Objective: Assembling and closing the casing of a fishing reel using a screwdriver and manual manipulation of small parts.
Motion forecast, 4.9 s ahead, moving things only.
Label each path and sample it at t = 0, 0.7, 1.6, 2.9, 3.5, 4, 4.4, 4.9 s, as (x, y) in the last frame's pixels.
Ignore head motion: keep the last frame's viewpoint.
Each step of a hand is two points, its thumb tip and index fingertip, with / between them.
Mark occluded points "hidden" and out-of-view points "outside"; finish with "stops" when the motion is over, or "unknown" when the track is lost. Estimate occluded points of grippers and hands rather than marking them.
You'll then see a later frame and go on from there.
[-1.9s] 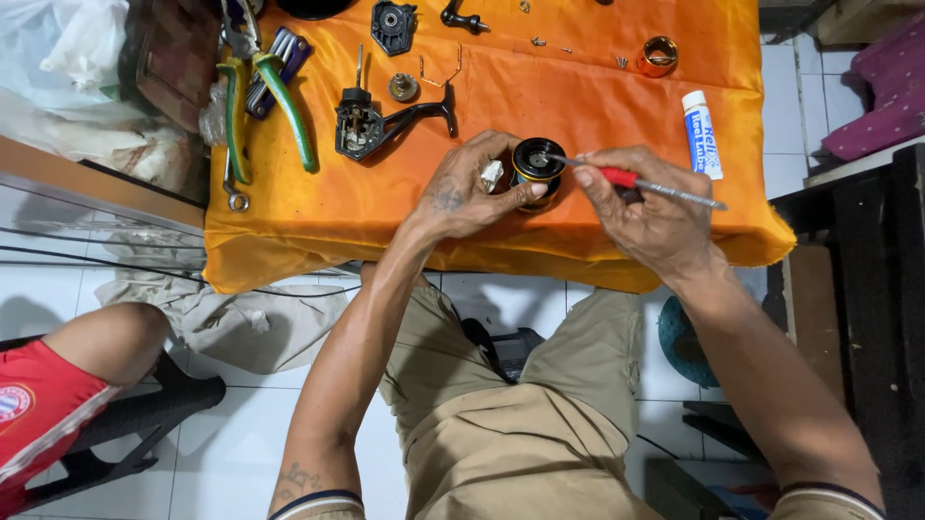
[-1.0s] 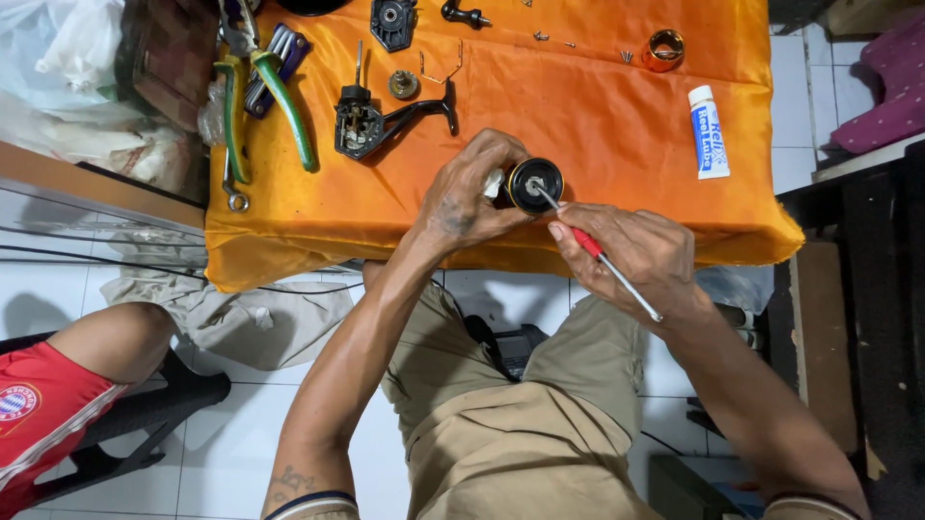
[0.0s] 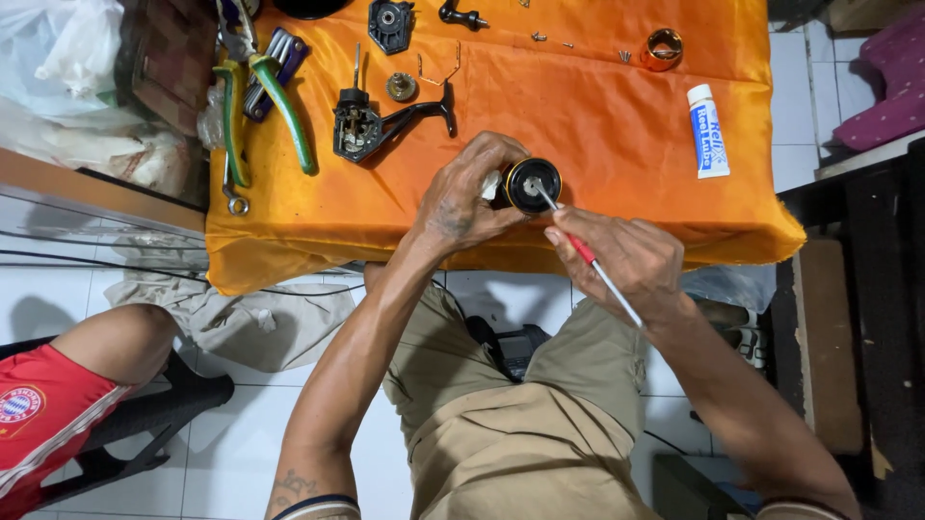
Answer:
screwdriver shaft with red collar: (587, 254) (630, 132) (645, 195) (588, 193) (566, 203) (563, 196) (542, 191) (545, 210)
right hand: (561, 238)/(557, 224) (574, 165)/(575, 170) (590, 189)/(586, 189) (560, 221)/(531, 179) (554, 223)/(528, 177) (553, 214)/(533, 182) (551, 212)/(549, 185) (547, 215)/(545, 188)

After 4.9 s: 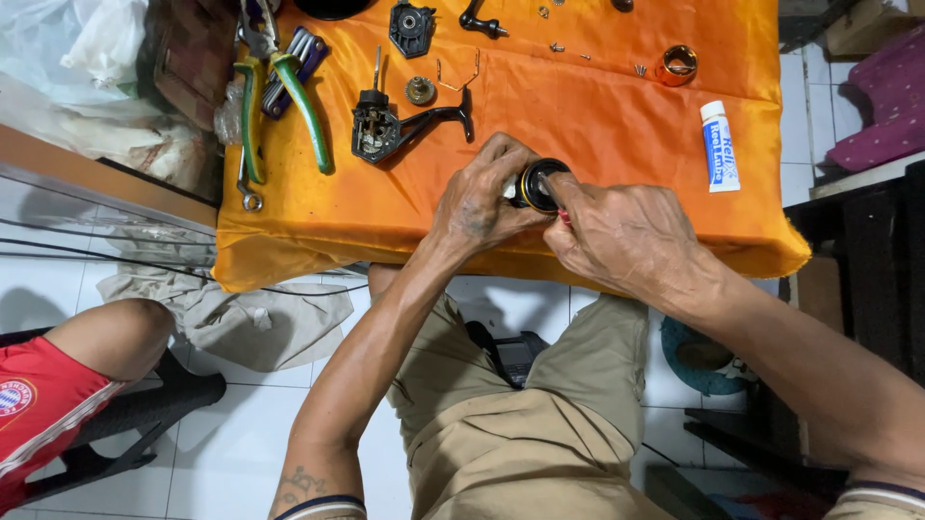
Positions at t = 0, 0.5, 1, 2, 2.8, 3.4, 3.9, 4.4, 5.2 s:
black and gold reel spool: (542, 186) (548, 201) (554, 206) (554, 203) (552, 204) (550, 207) (548, 205) (549, 204) (557, 202)
screwdriver shaft with red collar: (564, 215) (577, 243) (591, 270) (581, 269) (555, 268) (584, 282) (571, 275) (567, 279) (600, 248)
translucent brown screwdriver handle: hidden hidden (746, 165) (750, 228) (725, 221) hidden hidden hidden hidden
left hand: (560, 211)/(542, 171) (556, 213)/(549, 181) (559, 219)/(566, 187) (557, 222)/(561, 184) (554, 218)/(557, 177) (554, 223)/(547, 181) (552, 211)/(535, 184) (552, 215)/(544, 186) (558, 224)/(557, 182)
right hand: (565, 220)/(564, 194) (595, 233)/(561, 211) (639, 188)/(556, 207) (633, 219)/(563, 207) (602, 210)/(562, 197) (594, 289)/(561, 218) (581, 276)/(551, 203) (554, 296)/(561, 241) (585, 272)/(571, 216)

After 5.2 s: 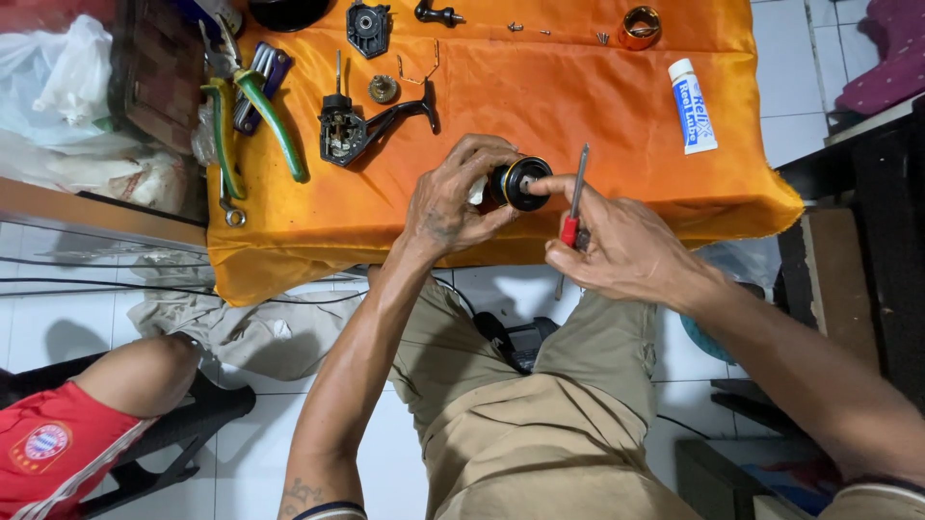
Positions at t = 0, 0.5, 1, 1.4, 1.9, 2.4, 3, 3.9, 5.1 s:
screwdriver shaft with red collar: (571, 225) (567, 255) (547, 255) (550, 252) (540, 261) (561, 268) (545, 254) (553, 239) (579, 255)
translucent brown screwdriver handle: hidden (580, 269) (569, 273) (560, 276) (549, 280) (572, 285) (553, 268) hidden hidden
left hand: (528, 206)/(520, 164) (526, 207)/(517, 164) (526, 209)/(518, 172) (531, 206)/(521, 176) (531, 200)/(514, 166) (527, 203)/(514, 168) (529, 203)/(504, 175) (529, 206)/(502, 175) (530, 199)/(532, 163)
right hand: (558, 251)/(539, 196) (550, 273)/(533, 212) (534, 277)/(525, 195) (537, 268)/(534, 198) (522, 295)/(522, 197) (539, 294)/(538, 201) (535, 276)/(523, 191) (548, 243)/(544, 205) (565, 253)/(565, 227)

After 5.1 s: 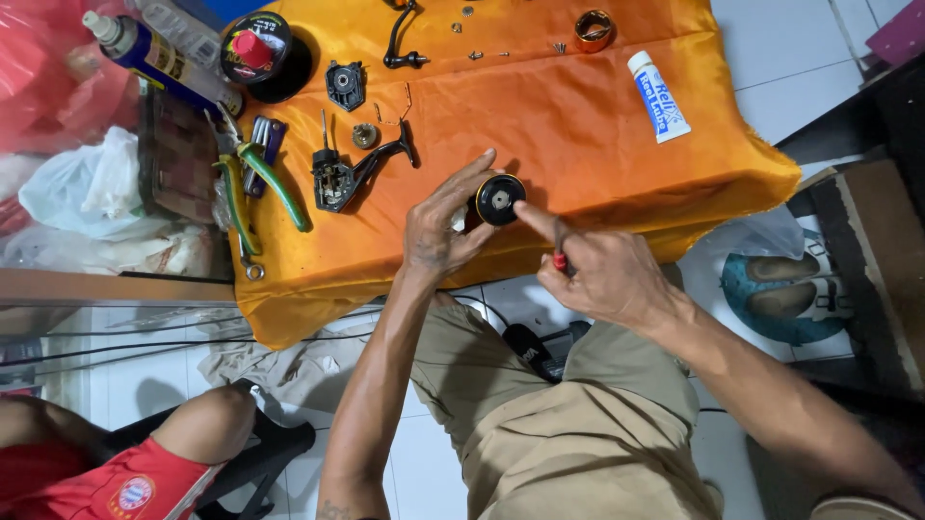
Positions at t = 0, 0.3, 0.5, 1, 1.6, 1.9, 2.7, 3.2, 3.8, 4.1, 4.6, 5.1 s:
black and gold reel spool: (499, 199) (504, 202) (506, 204) (499, 198) (484, 179) (480, 171) (508, 105) (499, 102) stops
screwdriver shaft with red collar: (559, 259) (532, 241) (515, 229) (548, 229) (617, 236) (624, 191) (562, 184) (551, 170) outside (638, 5) (626, 8) (625, 8)
translucent brown screwdriver handle: hidden hidden hidden hidden (641, 309) hidden hidden hidden hidden (719, 60) (718, 48) (716, 34)
left hand: (507, 212)/(500, 178) (513, 216)/(511, 180) (513, 219)/(510, 182) (512, 215)/(502, 174) (506, 199)/(482, 160) (500, 196)/(475, 153) (525, 121)/(501, 81) (519, 122)/(490, 78) (514, 122)/(490, 82) stops
right hand: (544, 259)/(541, 233) (549, 234)/(513, 205) (547, 221)/(508, 194) (526, 243)/(546, 233) (580, 246)/(574, 210) (583, 198)/(580, 162) (533, 164)/(538, 144) (532, 163)/(553, 150) (654, 2)/outside outside (626, 15)/(652, 6) outside

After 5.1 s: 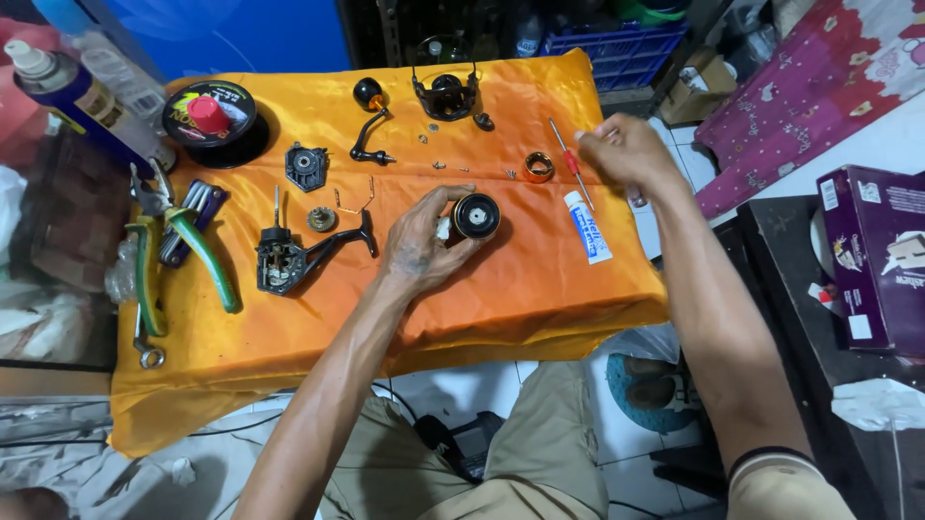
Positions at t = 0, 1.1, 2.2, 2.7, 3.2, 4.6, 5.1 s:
black and gold reel spool: (474, 217) (493, 258) (492, 253) (494, 253) (491, 247) (468, 241) (464, 240)
screwdriver shaft with red collar: (571, 162) (520, 129) (549, 114) (502, 147) (514, 135) (570, 139) (570, 139)
translucent brown screwdriver handle: (636, 195) (511, 207) (492, 198) (495, 202) (502, 189) (577, 179) (577, 179)
left hand: (488, 232)/(471, 201) (500, 280)/(507, 236) (499, 279)/(497, 238) (497, 280)/(501, 238) (499, 271)/(494, 228) (493, 257)/(463, 227) (491, 255)/(456, 226)
right hand: (573, 152)/(587, 153) (525, 126)/(516, 118) (548, 121)/(540, 96) (485, 171)/(492, 158) (499, 157)/(500, 148) (483, 288)/(479, 251) (474, 286)/(465, 247)

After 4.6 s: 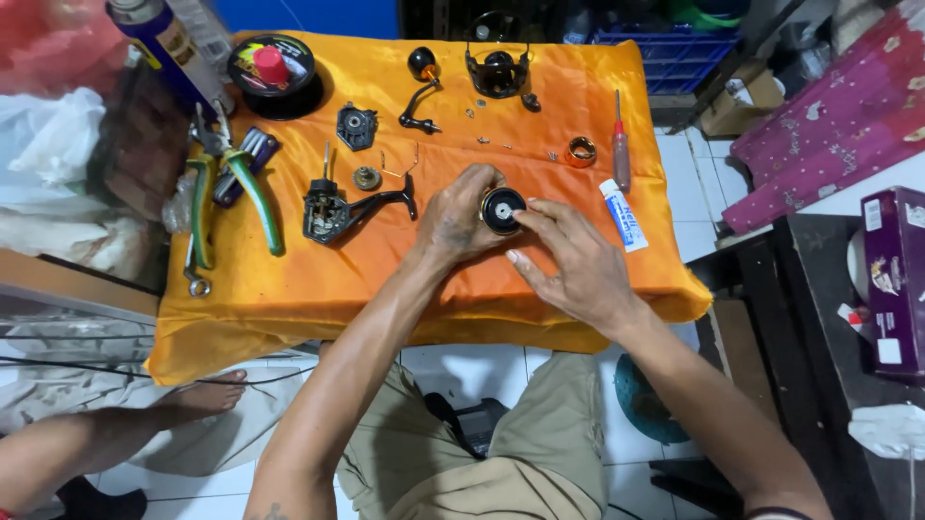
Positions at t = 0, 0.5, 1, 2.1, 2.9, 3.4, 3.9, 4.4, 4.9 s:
right hand: (514, 254)/(515, 217) (505, 253)/(501, 214) (507, 245)/(505, 205) (510, 229)/(503, 197) (509, 233)/(514, 210) (518, 234)/(516, 210) (511, 259)/(505, 212) stops

